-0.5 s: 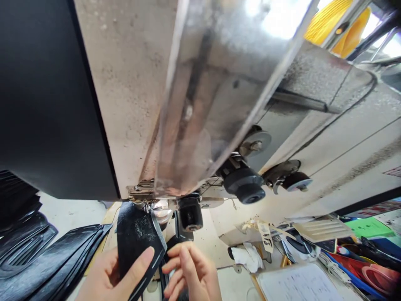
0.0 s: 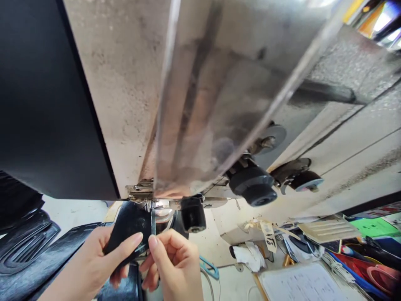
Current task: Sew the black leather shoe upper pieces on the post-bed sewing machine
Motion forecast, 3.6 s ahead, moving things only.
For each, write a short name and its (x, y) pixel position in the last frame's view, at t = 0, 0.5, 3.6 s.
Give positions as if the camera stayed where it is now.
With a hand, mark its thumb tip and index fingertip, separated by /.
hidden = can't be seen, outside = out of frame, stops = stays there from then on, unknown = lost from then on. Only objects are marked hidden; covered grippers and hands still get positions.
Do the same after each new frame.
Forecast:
black leather shoe upper piece: (130, 232) (130, 212) hidden
left hand: (147, 235)/(129, 269) (146, 205)/(128, 224) unknown

